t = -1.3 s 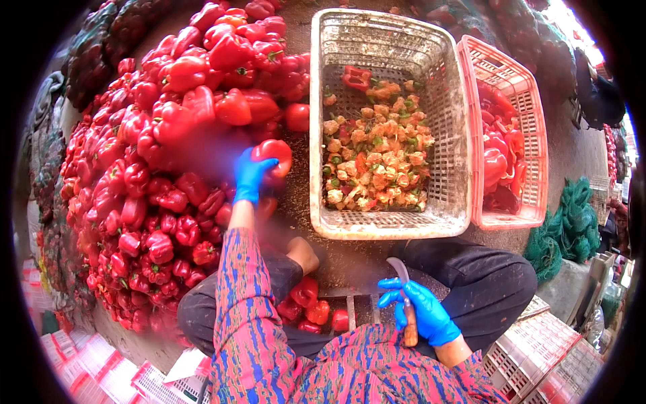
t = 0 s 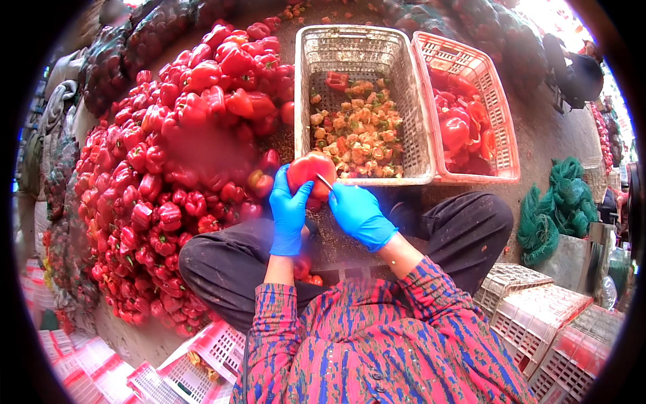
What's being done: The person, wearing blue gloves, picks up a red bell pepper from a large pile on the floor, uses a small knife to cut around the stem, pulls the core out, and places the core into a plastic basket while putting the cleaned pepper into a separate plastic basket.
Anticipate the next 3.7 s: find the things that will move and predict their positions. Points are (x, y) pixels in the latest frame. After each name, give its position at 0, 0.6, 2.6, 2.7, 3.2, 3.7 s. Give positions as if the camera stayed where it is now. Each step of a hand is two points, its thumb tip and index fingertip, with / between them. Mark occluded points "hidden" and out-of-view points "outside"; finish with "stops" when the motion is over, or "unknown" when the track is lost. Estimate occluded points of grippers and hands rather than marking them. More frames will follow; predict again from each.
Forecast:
red bell pepper: (311, 176) (309, 172) (404, 200) (397, 199) (390, 195) (377, 201)
small curved knife with wooden handle: (328, 186) (315, 152) hidden (396, 166) (418, 177) (411, 187)
left hand: (311, 181)/(294, 166) (308, 187)/(299, 166) (405, 190)/(415, 173) (400, 192)/(408, 173) (397, 200)/(391, 171) (386, 210)/(382, 176)
right hand: (334, 196)/(338, 198) (313, 181)/(322, 147) (407, 203)/(421, 158) (400, 200)/(409, 168) (400, 175)/(402, 172) (402, 162)/(391, 168)

